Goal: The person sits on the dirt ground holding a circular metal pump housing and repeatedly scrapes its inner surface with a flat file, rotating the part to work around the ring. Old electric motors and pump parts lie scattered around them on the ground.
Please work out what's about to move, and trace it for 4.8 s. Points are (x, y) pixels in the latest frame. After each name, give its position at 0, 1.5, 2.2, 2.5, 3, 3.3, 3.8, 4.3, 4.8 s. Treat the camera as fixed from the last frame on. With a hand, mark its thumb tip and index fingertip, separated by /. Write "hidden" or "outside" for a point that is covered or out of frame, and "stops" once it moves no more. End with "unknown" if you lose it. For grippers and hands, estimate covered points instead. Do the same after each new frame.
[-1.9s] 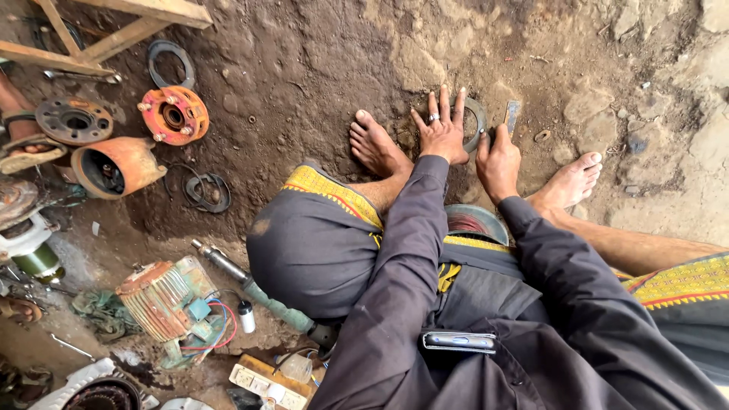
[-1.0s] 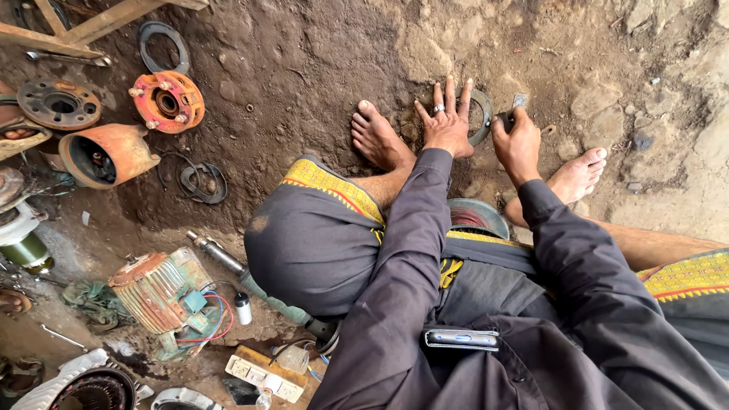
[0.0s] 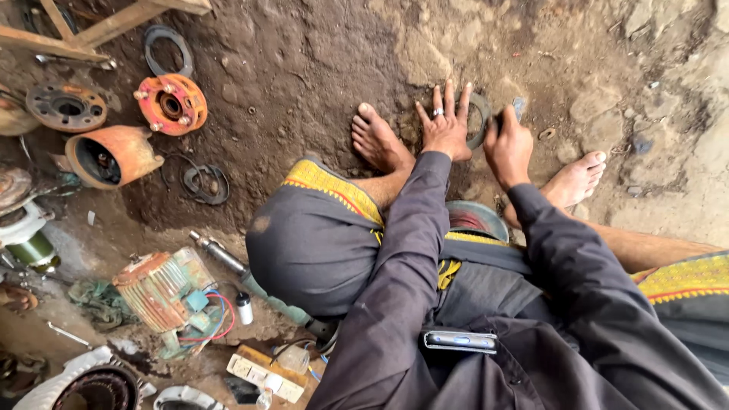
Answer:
silver metal ring (pump housing): (467, 122) (467, 122) (459, 94) (458, 93) (451, 104) (446, 106) stops
dark folded piece of sandpaper: (499, 123) (531, 125) (511, 122) (512, 124) (475, 139) (475, 129) (465, 126) (470, 135) (455, 127)
left hand: (460, 157)/(466, 81) (458, 154)/(463, 75) (448, 78)/(417, 91) (458, 79)/(431, 83) (457, 135)/(421, 63) (449, 138)/(414, 66) (445, 145)/(412, 74) (441, 144)/(415, 70) (426, 135)/(420, 67)
right hand: (491, 120)/(500, 124) (518, 107)/(529, 114) (499, 125)/(501, 120) (513, 118)/(512, 113) (470, 134)/(470, 134) (464, 130)/(465, 125) (449, 129)/(463, 117) (458, 129)/(465, 126) (452, 129)/(462, 128)

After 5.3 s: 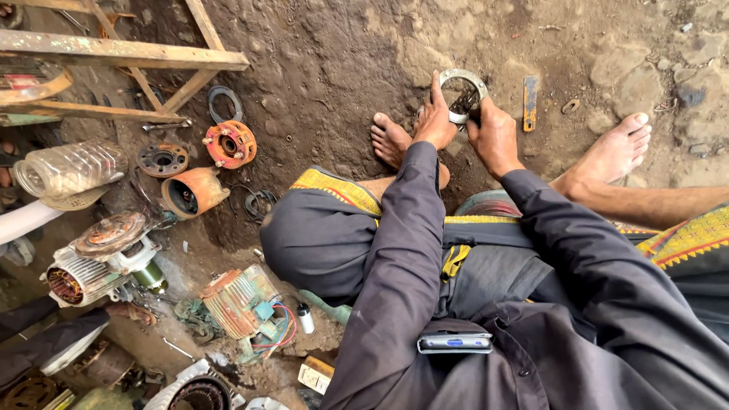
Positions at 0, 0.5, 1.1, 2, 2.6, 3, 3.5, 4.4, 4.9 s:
dark folded piece of sandpaper: (474, 114) (473, 110) (521, 127) (485, 229) (528, 100) (503, 120) (477, 133) (482, 137) (483, 124)
left hand: (453, 129)/(431, 67) (453, 125)/(430, 67) (460, 111)/(424, 44) (498, 98)/(429, 51) (462, 132)/(426, 75) (474, 137)/(422, 78) (471, 137)/(422, 76) (459, 131)/(426, 71) (478, 133)/(425, 75)
right hand: (472, 122)/(482, 114) (470, 121)/(479, 111) (506, 131)/(511, 130) (479, 236)/(485, 222) (514, 111)/(518, 92) (496, 125)/(495, 116) (484, 141)/(482, 127) (486, 149)/(480, 137) (492, 137)/(481, 114)

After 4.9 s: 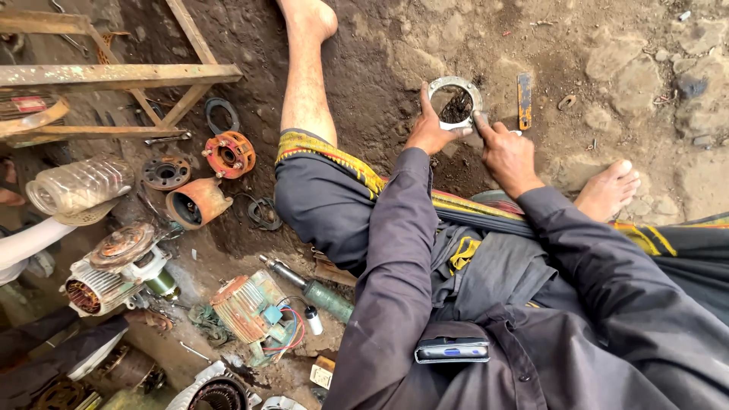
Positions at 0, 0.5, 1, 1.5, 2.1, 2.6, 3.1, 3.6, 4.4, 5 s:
dark folded piece of sandpaper: (480, 122) (470, 129) (469, 129) (471, 131) (470, 133) (469, 132) (470, 130) (471, 130) (474, 126) (473, 120)
left hand: (475, 131)/(418, 75) (466, 139)/(420, 72) stops
right hand: (489, 135)/(477, 112) (479, 139)/(469, 112) (477, 141)/(468, 112) (477, 144)/(471, 115) (476, 148)/(471, 117) (472, 147)/(471, 116) (473, 146)/(471, 112) (473, 146)/(472, 111) (475, 141)/(475, 109) (476, 137)/(473, 103)

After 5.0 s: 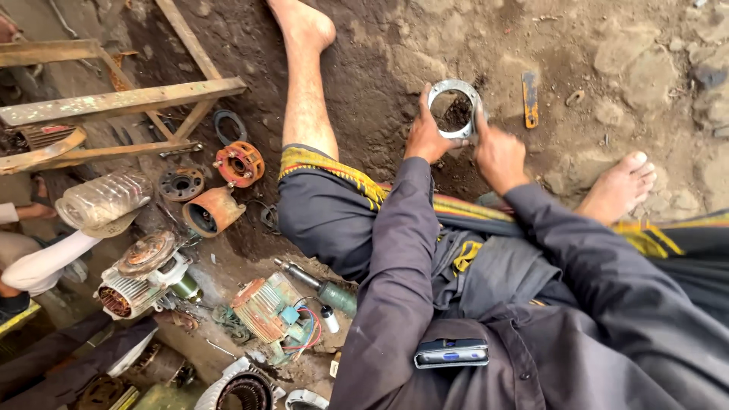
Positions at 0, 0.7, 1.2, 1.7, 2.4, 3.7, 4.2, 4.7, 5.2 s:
right hand: (483, 134)/(479, 100) (482, 143)/(480, 107) (482, 142)/(482, 104) (479, 148)/(472, 112) (489, 140)/(484, 109) (484, 141)/(472, 124) (478, 143)/(473, 109) (482, 151)/(474, 105) (486, 139)/(477, 100)

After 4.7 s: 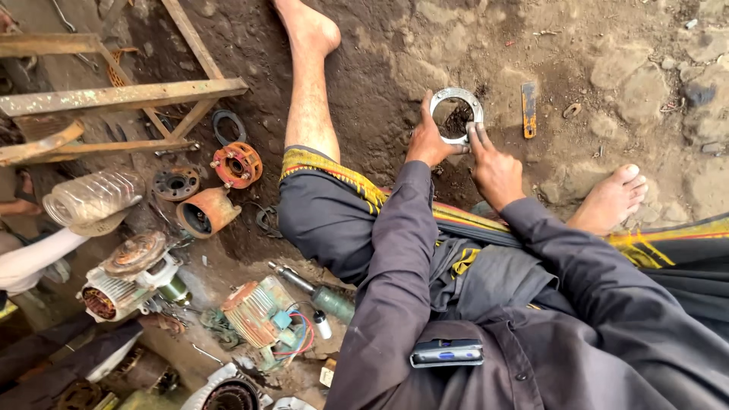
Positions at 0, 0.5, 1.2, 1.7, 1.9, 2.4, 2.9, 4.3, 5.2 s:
right hand: (480, 159)/(474, 115) (484, 148)/(476, 110) (480, 156)/(479, 112) (490, 155)/(479, 110) (490, 155)/(479, 110) (490, 157)/(477, 110) (493, 152)/(476, 108) (487, 164)/(477, 122) (480, 168)/(482, 119)

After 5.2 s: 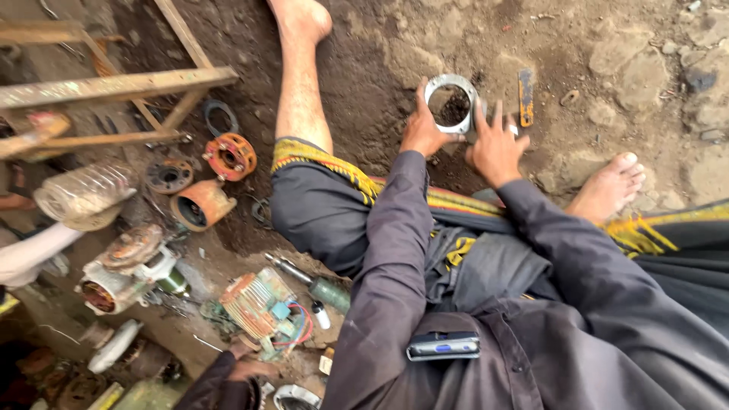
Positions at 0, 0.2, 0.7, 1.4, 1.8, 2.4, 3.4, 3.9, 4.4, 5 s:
silver metal ring (pump housing): (450, 104) (451, 104) (449, 105) (449, 104) (450, 107) (450, 99) (459, 103) (470, 116) (478, 106) (465, 97)
dark folded piece of sandpaper: (480, 110) (480, 113) (480, 105) (480, 101) (480, 110) (522, 94) (517, 102) (519, 103) (527, 103) (514, 110)
left hand: (466, 138)/(420, 73) (467, 137)/(420, 72) (465, 138)/(419, 73) (466, 138)/(420, 73) (461, 142)/(424, 72) (468, 127)/(434, 59) (468, 139)/(453, 68) (475, 155)/(467, 71) (497, 142)/(467, 68) (475, 125)/(463, 66)
right hand: (477, 157)/(479, 107) (475, 155)/(480, 105) (477, 151)/(482, 98) (478, 141)/(476, 90) (487, 119)/(479, 98) (515, 88)/(513, 86) (510, 103)/(508, 92) (520, 109)/(516, 89) (524, 119)/(522, 97) (527, 115)/(527, 107)

